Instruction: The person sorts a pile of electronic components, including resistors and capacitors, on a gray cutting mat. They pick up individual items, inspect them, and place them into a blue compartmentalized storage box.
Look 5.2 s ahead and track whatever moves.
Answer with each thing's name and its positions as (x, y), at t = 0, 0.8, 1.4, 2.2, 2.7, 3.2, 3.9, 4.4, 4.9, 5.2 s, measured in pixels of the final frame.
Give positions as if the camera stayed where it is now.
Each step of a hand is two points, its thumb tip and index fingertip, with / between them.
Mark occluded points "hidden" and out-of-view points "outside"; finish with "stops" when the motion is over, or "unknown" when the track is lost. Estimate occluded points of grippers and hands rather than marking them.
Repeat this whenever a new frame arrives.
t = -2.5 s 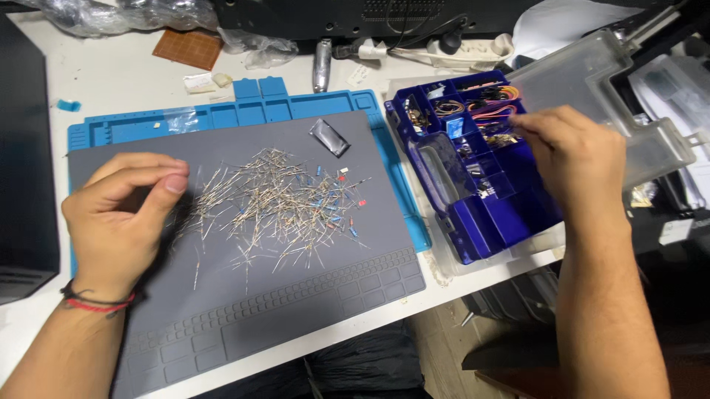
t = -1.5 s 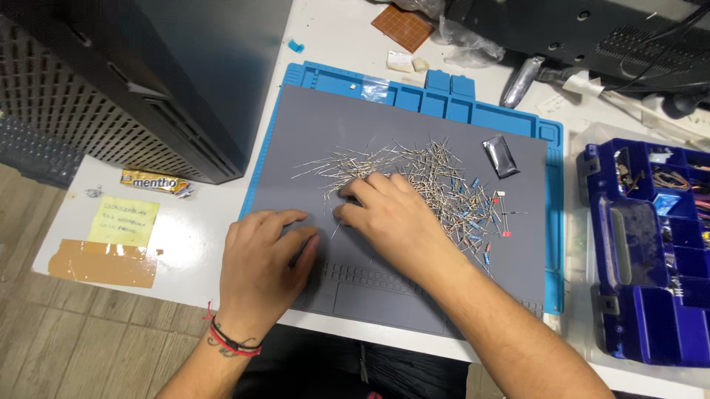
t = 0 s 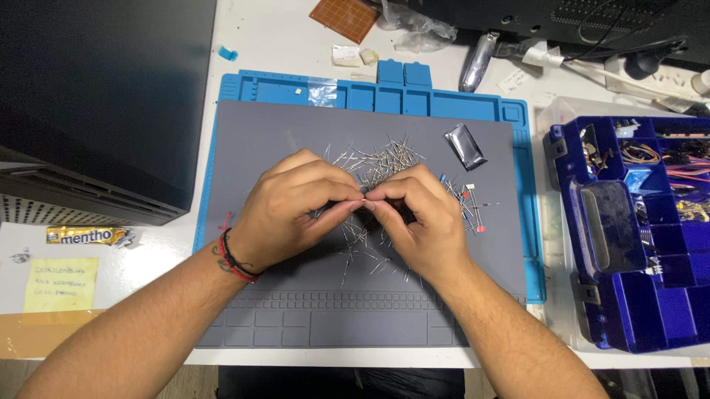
thin wire-lead resistor: (365, 201) (363, 204) (366, 203) (366, 198) (364, 198) (299, 170) hidden hidden hidden hidden
left hand: (359, 200)/(360, 201) (357, 206)/(355, 209) (357, 204)/(355, 205) (355, 201)/(360, 200) (350, 198)/(353, 200) (292, 166)/(286, 163) (305, 208)/(306, 216) (348, 191)/(356, 185) (342, 179)/(353, 161) (346, 183)/(357, 162)
right hand: (366, 200)/(371, 197) (371, 198)/(376, 200) (361, 211)/(366, 195) (376, 196)/(382, 195) (385, 193)/(391, 193) (406, 185)/(418, 181) (406, 183)/(410, 176) (385, 189)/(386, 182) (382, 186)/(381, 172) (475, 189)/(475, 171)

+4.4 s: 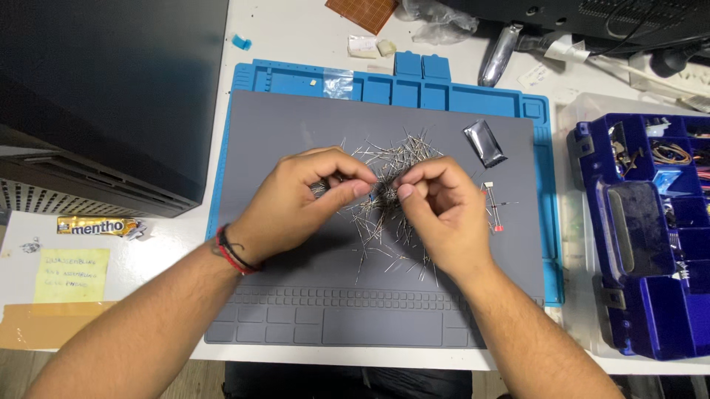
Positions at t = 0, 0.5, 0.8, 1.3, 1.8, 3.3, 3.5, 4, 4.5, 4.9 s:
thin wire-lead resistor: hidden hidden hidden hidden hidden (379, 193) (385, 193) (388, 213) (388, 199) (382, 205)
left hand: (367, 187)/(375, 180) (360, 175)/(371, 156) (364, 178)/(374, 157) (358, 177)/(366, 159) (373, 192)/(380, 180) (369, 197)/(376, 196) (375, 198)/(382, 191) (381, 218)/(386, 220) (380, 203)/(389, 196) (378, 212)/(380, 175)
right hand: (403, 186)/(405, 178) (401, 182)/(399, 168) (501, 188)/(500, 169) outside (420, 211)/(421, 195) (466, 182)/(465, 183) (420, 190)/(417, 180) (398, 202)/(392, 208) (451, 179)/(445, 173) (403, 198)/(393, 199)

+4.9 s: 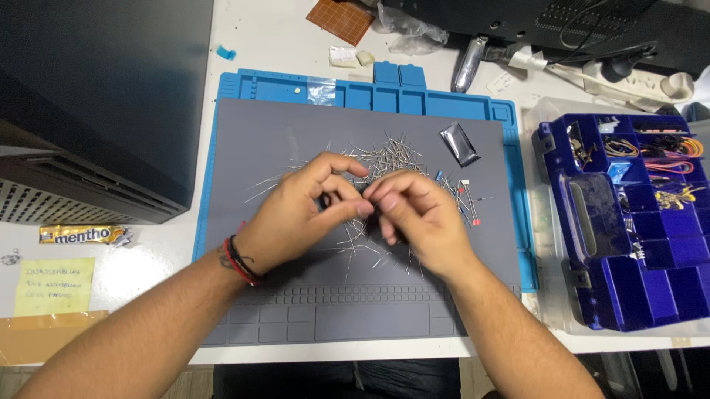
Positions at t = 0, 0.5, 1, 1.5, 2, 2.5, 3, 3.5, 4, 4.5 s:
thin wire-lead resistor: hidden hidden hidden hidden hidden (335, 182) (351, 183) (364, 198) (364, 193) (363, 190)
left hand: (364, 208)/(364, 174) (321, 150)/(319, 154) (325, 165)/(313, 180) (300, 146)/(253, 180) (325, 167)/(281, 183) (320, 175)/(320, 166) (347, 183)/(341, 184) (350, 197)/(354, 195) (349, 193)/(354, 189) (347, 188)/(348, 185)

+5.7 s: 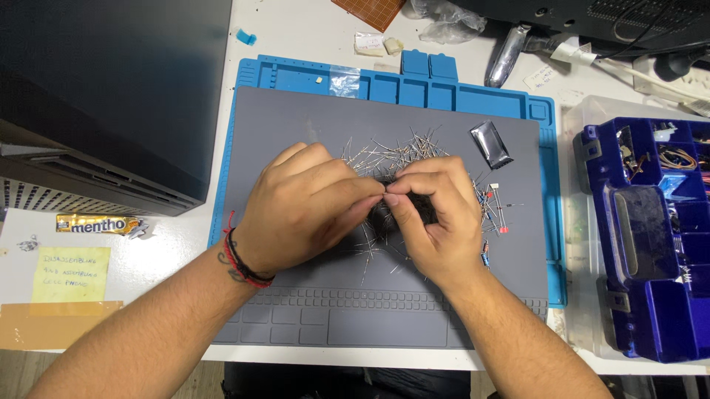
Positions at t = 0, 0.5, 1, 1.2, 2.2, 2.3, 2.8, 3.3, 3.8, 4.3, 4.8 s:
thin wire-lead resistor: (385, 193) (379, 193) (378, 190) (368, 179) (386, 193) (387, 193) (349, 172) hidden hidden hidden hidden
left hand: (378, 194)/(376, 193) (371, 190)/(370, 197) (368, 186)/(364, 191) (363, 173)/(361, 181) (372, 191)/(382, 194) (367, 186)/(381, 194) (341, 173)/(337, 177) (330, 179)/(325, 198) (361, 176)/(367, 165) (369, 183)/(377, 162) (376, 192)/(381, 175)
right hand: (393, 191)/(394, 187) (387, 193)/(389, 191) (402, 187)/(404, 189) (436, 180)/(440, 180) (391, 196)/(392, 201) (392, 197)/(392, 201) (444, 172)/(452, 178) (455, 163)/(467, 167) (411, 171)/(424, 159) (387, 188)/(382, 178) (392, 185)/(388, 181)

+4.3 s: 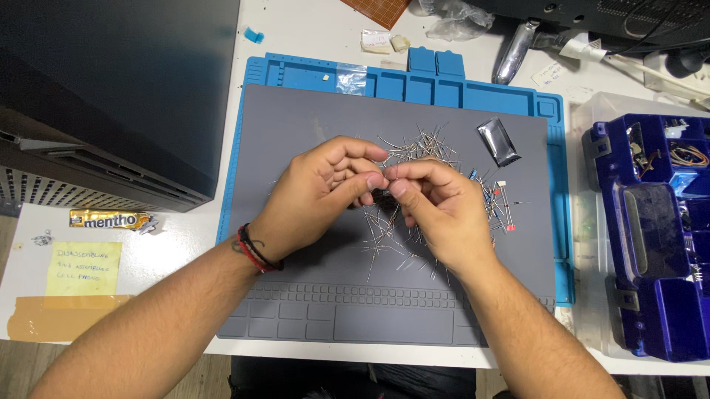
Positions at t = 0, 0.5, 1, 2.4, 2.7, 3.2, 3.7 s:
left hand: (377, 179)/(384, 159) (383, 188)/(389, 171) (380, 187)/(386, 176) (334, 183)/(331, 170) (333, 187)/(330, 175) (315, 148)/(279, 165) (309, 207)/(301, 201)
right hand: (395, 185)/(389, 174) (399, 181)/(396, 177) (396, 183)/(393, 172) outside outside (421, 231)/(420, 213) (404, 198)/(393, 195)

